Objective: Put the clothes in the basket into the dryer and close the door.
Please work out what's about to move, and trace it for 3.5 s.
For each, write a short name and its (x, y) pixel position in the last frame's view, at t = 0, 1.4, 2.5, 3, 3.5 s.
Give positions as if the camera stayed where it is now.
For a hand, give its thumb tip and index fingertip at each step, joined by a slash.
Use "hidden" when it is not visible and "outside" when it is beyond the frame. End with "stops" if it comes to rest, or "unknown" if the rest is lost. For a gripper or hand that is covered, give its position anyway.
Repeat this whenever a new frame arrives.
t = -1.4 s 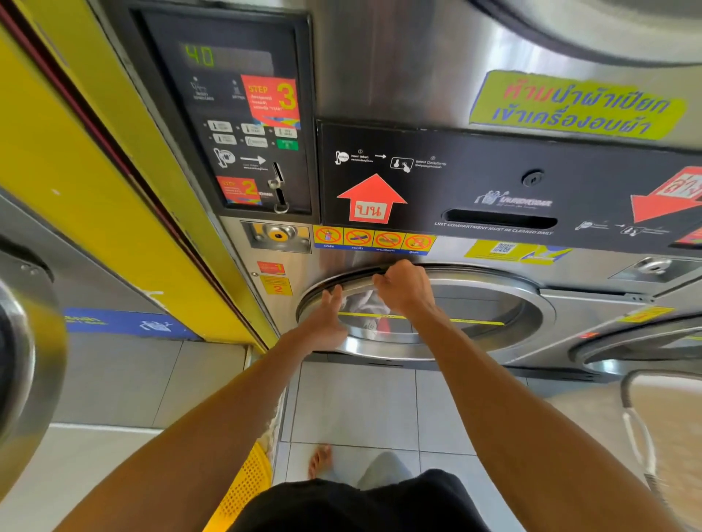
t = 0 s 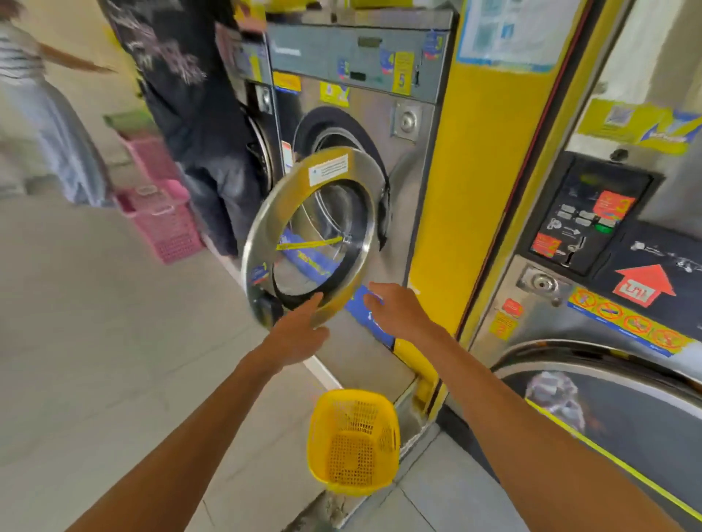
round steel washer door with glass window: (316, 239) (275, 180) (321, 155) (319, 150) (320, 146)
left hand: (331, 329)/(319, 294) (220, 204)/(221, 188) (279, 141)/(277, 128) (299, 140)/(294, 125) (303, 147)/(301, 125)
right hand: (368, 298)/(371, 297) (243, 198)/(236, 166) (285, 140)/(287, 128) (301, 124)/(308, 133) (306, 122)/(311, 133)

